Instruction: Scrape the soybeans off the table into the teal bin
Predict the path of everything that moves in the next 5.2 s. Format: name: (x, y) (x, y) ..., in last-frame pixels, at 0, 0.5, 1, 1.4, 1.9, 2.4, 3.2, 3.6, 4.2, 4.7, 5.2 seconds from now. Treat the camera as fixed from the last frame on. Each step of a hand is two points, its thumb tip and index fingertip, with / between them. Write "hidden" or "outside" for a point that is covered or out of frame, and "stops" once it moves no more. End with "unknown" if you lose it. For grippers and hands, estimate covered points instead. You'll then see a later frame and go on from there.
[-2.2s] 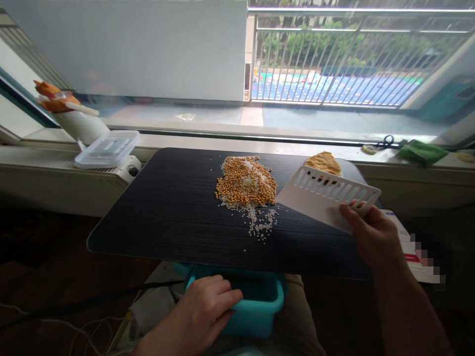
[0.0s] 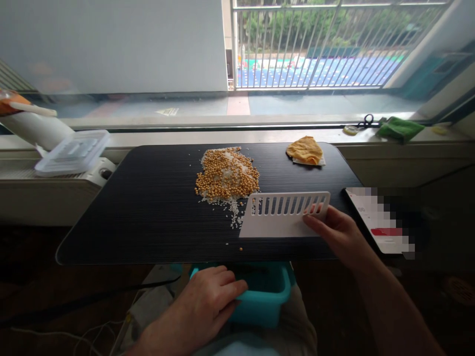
white slotted plastic scraper: (285, 215) (302, 196) (303, 187) (308, 195) (291, 231) (307, 198) (301, 213) (283, 223) (302, 190) (295, 186) (289, 193)
teal plastic bin: (243, 294) (231, 293) (238, 291) (242, 292) (240, 292) (241, 292) (240, 292) (236, 292) stops
left hand: (233, 296)/(244, 299) (223, 297)/(233, 301) (230, 293)/(240, 297) (236, 295)/(245, 298) (234, 294)/(243, 296) (233, 294)/(243, 297) (233, 293)/(242, 297) (229, 294)/(238, 297) stops
right hand: (304, 216)/(302, 214) (316, 201)/(320, 203) (317, 192)/(321, 193) (323, 199)/(328, 201) (313, 229)/(311, 226) (322, 202)/(325, 203) (319, 217)/(319, 216) (303, 225)/(302, 223) (314, 193)/(318, 196) (309, 190)/(314, 191) (304, 194)/(307, 195)

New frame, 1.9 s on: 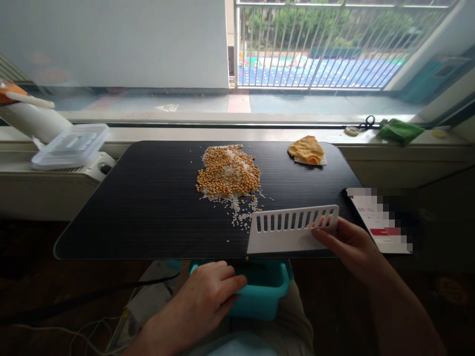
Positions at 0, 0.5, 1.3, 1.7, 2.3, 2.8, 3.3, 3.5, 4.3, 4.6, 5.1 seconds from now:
white slotted plastic scraper: (293, 229) (309, 197) (303, 211) (285, 221) (304, 189) (298, 185) (291, 192) (288, 197) (283, 221) (281, 212) (285, 211)
right hand: (315, 228)/(313, 225) (324, 201)/(327, 202) (321, 216)/(321, 215) (305, 224)/(304, 222) (316, 192)/(321, 195) (311, 189)/(316, 191) (307, 193)/(309, 194) (305, 198)/(308, 198) (302, 216)/(301, 216) (299, 212)/(300, 213) (302, 211)/(304, 212)

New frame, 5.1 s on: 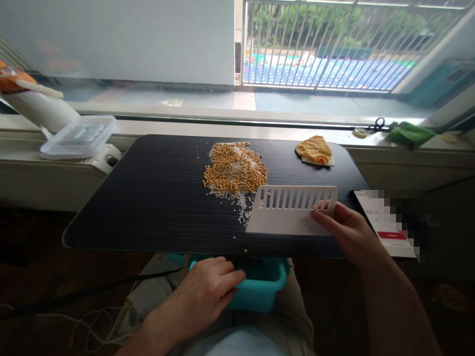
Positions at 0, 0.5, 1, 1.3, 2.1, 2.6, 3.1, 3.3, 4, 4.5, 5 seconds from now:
white slotted plastic scraper: (292, 210) (289, 213) (278, 223) (296, 196) (289, 188) (289, 198) (274, 222) (293, 200) (266, 181) (273, 188) (252, 206)
teal plastic bin: (240, 282) (240, 282) (239, 283) (237, 283) (236, 281) (235, 280) (232, 282) (231, 282) (224, 281) (224, 282) (209, 280)
left hand: (232, 285)/(241, 288) (233, 285)/(241, 288) (232, 285)/(240, 286) (231, 286)/(241, 287) (230, 285)/(239, 286) (229, 284)/(238, 283) (225, 285)/(235, 284) (224, 286)/(233, 285) (218, 284)/(227, 285) (216, 284)/(226, 284) (203, 282)/(212, 282)
right hand: (311, 211)/(311, 211) (308, 214)/(308, 214) (296, 223)/(293, 221) (309, 200)/(313, 203) (304, 190)/(308, 191) (305, 200)/(308, 200) (295, 221)/(293, 219) (308, 204)/(308, 204) (280, 184)/(284, 186) (288, 192)/(291, 195) (270, 208)/(270, 208)

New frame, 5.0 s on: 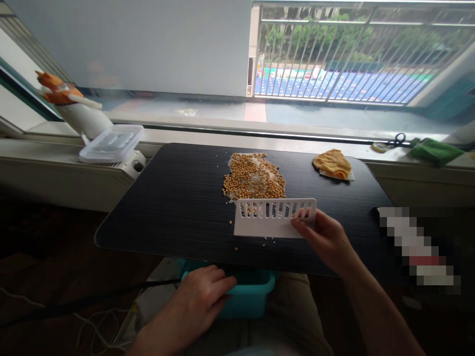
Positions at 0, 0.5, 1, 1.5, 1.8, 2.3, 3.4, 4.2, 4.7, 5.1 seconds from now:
white slotted plastic scraper: (275, 218) (259, 222) (251, 181) (249, 182) (232, 206) (248, 179) (205, 184) (211, 201) (244, 223) (259, 188)
teal plastic bin: (229, 290) (217, 289) (209, 292) (207, 291) (194, 291) (193, 294) (184, 287) (177, 290) (190, 294) (208, 296)
left hand: (223, 292)/(232, 293) (211, 296)/(221, 296) (205, 298)/(215, 297) (202, 296)/(213, 295) (187, 297)/(200, 295) (184, 300)/(199, 297) (172, 287)/(188, 285) (161, 294)/(175, 296) (179, 296)/(188, 300) (195, 297)/(205, 298)
right hand: (294, 221)/(293, 221) (278, 221)/(278, 223) (266, 184)/(268, 186) (264, 184)/(266, 187) (250, 206)/(251, 208) (265, 183)/(267, 185) (223, 186)/(225, 186) (227, 202)/(229, 202) (260, 223)/(261, 223) (273, 193)/(277, 193)

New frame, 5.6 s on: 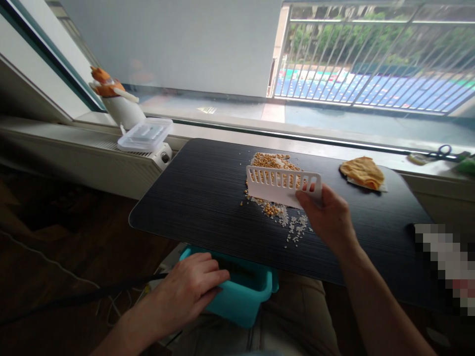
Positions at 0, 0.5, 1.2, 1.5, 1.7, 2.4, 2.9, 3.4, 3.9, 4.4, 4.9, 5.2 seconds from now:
white slotted plastic scraper: (282, 187) (280, 186) (264, 216) (250, 201) (218, 196) (336, 211) (322, 214) (323, 214) (316, 215) (310, 227) (326, 211) (330, 212)
teal plastic bin: (227, 287) (224, 285) (209, 281) (204, 279) (189, 278) (255, 297) (261, 297) stops
left hand: (217, 283)/(227, 286) (212, 282)/(223, 283) (198, 280)/(208, 282) (189, 281)/(200, 284) (174, 280)/(188, 282) (239, 295)/(250, 302) (246, 292)/(259, 300) (244, 291)/(258, 295) stops
right hand: (299, 192)/(301, 195) (294, 190)/(297, 191) (280, 224)/(280, 223) (264, 207)/(267, 208) (235, 199)/(238, 202) (350, 223)/(355, 224) (341, 223)/(341, 223) (340, 225)/(341, 223) (335, 225)/(335, 224) (333, 234)/(333, 233) (344, 219)/(346, 221) (346, 222)/(349, 223)

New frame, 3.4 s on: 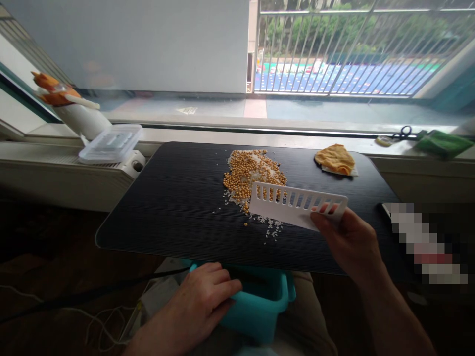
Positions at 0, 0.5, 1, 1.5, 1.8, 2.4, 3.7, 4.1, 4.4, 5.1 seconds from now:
white slotted plastic scraper: (296, 207) (290, 208) (284, 221) (299, 203) (304, 204) (296, 207) (316, 209) (298, 207) (295, 201) (340, 237)
teal plastic bin: (242, 299) (241, 299) (238, 299) (239, 297) (240, 297) (241, 297) (243, 302) (245, 295) (246, 297) (272, 306)
left hand: (225, 296)/(239, 298) (226, 295)/(239, 297) (225, 293)/(237, 296) (225, 294)/(237, 298) (226, 293)/(239, 296) (227, 292)/(240, 295) (229, 298)/(243, 299) (232, 298)/(248, 292) (230, 296)/(248, 293) (257, 297)/(272, 302)
right hand: (311, 215)/(313, 213) (307, 216)/(308, 215) (305, 226)/(306, 225) (315, 209)/(318, 210) (317, 211)/(321, 212) (312, 213)/(315, 214) (332, 220)/(333, 220) (320, 210)/(319, 213) (313, 205)/(314, 209) (363, 242)/(359, 238)

